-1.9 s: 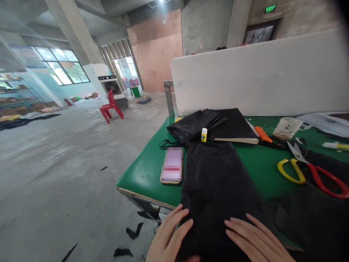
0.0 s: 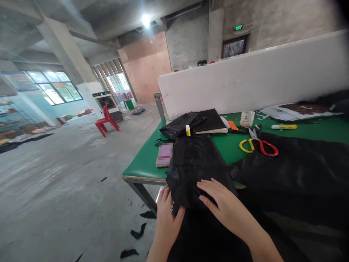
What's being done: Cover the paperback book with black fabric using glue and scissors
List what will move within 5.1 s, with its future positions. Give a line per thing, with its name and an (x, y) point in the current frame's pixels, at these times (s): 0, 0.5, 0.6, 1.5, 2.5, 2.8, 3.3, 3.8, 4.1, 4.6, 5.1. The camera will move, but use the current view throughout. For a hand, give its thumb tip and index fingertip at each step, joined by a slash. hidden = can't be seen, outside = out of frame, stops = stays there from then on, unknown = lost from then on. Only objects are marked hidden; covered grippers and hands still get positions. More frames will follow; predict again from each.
black fabric piece: (196, 171) (200, 166) (198, 168) (225, 145) (194, 166) (193, 166) (192, 171) (188, 174) (187, 175) (187, 178) (192, 163)
paperback book: hidden (182, 179) (182, 186) (199, 168) (202, 196) (201, 198) (206, 198) (204, 198) (201, 199) hidden hidden
left hand: (180, 202)/(180, 188) (185, 192)/(183, 181) (199, 191)/(199, 190) (235, 191)/(239, 172) (188, 195)/(191, 194) (189, 190)/(190, 191) (188, 194)/(186, 192) (184, 194)/(185, 192) (180, 194)/(179, 194) (181, 197)/(177, 198) (180, 200)/(177, 197)
right hand: (205, 196)/(197, 185) (246, 190)/(238, 181) (240, 193)/(234, 183) (238, 187)/(237, 176) (221, 188)/(206, 183) (220, 191)/(206, 185) (202, 148)/(209, 139) (187, 147)/(198, 138) (176, 151)/(187, 142) (170, 146)/(173, 137) (183, 189)/(190, 170)

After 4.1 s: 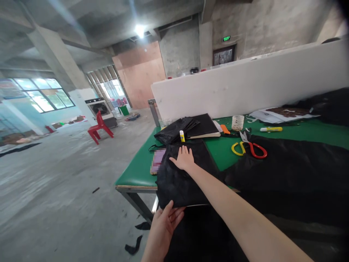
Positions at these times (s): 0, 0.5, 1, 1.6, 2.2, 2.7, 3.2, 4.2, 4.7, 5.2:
black fabric piece: (183, 180) (182, 184) (186, 169) (187, 175) (186, 173) (186, 170) (184, 171) (190, 173) (185, 180) (181, 183)
paperback book: (195, 205) hidden hidden (197, 205) (194, 204) (191, 205) (185, 191) (178, 169) (187, 207) (187, 208)
left hand: (174, 202)/(173, 201) (175, 204)/(171, 207) (174, 207)/(171, 205) (173, 204)/(170, 195) (171, 196)/(174, 191) (173, 203)/(172, 198) (168, 199)/(170, 196) (168, 204)/(169, 198) (167, 202)/(168, 198) (167, 202)/(168, 197)
right hand: (170, 157)/(181, 147) (163, 152)/(166, 144) (176, 197)/(184, 176) (223, 203)/(217, 194) (212, 199)/(202, 194) (198, 199)/(187, 192) (187, 203)/(178, 197) (188, 180)/(189, 176) (172, 158)/(173, 152) (164, 153)/(162, 150)

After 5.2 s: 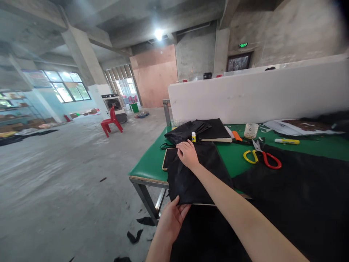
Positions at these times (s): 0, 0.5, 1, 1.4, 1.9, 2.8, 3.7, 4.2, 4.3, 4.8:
black fabric piece: (194, 180) (201, 167) (198, 166) (199, 171) (198, 171) (200, 168) (200, 171) stops
left hand: (181, 196)/(181, 192) (180, 196)/(182, 192) (180, 197)/(182, 192) (180, 197)/(181, 192) (177, 196)/(179, 190) (191, 200)/(196, 190) (187, 199)/(196, 190) (180, 203)/(188, 194) (179, 204)/(187, 194) (179, 206)/(184, 195)
right hand: (179, 150)/(176, 147) (176, 178)/(178, 165) (184, 190)/(186, 174) (203, 204)/(197, 192) (204, 197)/(193, 190) (202, 198)/(193, 190) (229, 200)/(219, 191) (218, 197)/(207, 189) (214, 197)/(203, 190) (191, 200)/(189, 198)

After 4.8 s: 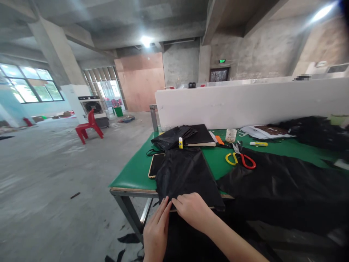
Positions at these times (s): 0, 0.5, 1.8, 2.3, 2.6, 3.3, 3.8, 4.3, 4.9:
left hand: (166, 215)/(172, 202) (164, 217)/(169, 208) (179, 213)/(184, 201) (195, 208)/(205, 199) (189, 205)/(197, 195) (176, 206)/(184, 195) (175, 206)/(183, 196) (161, 209)/(171, 193) (160, 211)/(168, 192)
right hand: (178, 207)/(176, 205) (173, 211)/(174, 211) (218, 204)/(208, 198) (218, 204)/(210, 202) (217, 205)/(209, 203) (204, 202)/(199, 199) (190, 202)/(189, 202) (191, 201)/(185, 200) (192, 203)/(184, 200)

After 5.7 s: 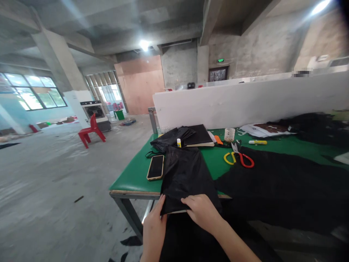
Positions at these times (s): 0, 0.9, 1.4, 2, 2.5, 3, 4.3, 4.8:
left hand: (161, 211)/(165, 195) (163, 216)/(166, 197) (176, 217)/(181, 205) (172, 216)/(179, 205) (161, 212)/(164, 195) (163, 209)/(166, 192) (171, 211)/(174, 204) (168, 208)/(176, 202)
right hand: (189, 208)/(181, 201) (195, 211)/(184, 204) (193, 210)/(184, 207) (194, 211)/(185, 206) (190, 210)/(181, 201) (177, 207)/(173, 190) (176, 208)/(174, 191) (179, 213)/(173, 192)

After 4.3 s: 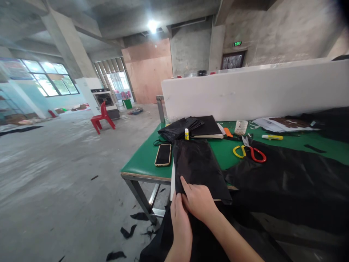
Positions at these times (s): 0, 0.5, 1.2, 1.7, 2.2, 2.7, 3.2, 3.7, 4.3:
black fabric piece: (197, 167) (197, 167) (198, 167) (195, 165) (195, 166) (195, 165) (195, 166) (196, 163) (198, 159)
left hand: (178, 195)/(181, 190) (175, 192)/(183, 188) (183, 191)/(185, 190) (177, 191)/(179, 188) (177, 191)/(180, 182) (178, 190)/(180, 183) (180, 187)/(186, 181) (181, 186)/(185, 184) (195, 186)/(194, 183)
right hand: (184, 193)/(181, 177) (186, 198)/(181, 178) (188, 197)/(180, 177) (198, 197)/(190, 181) (200, 198)/(194, 188) (199, 195)/(192, 189) (199, 197)/(193, 191) (187, 182)/(187, 184) (187, 177)/(194, 182)

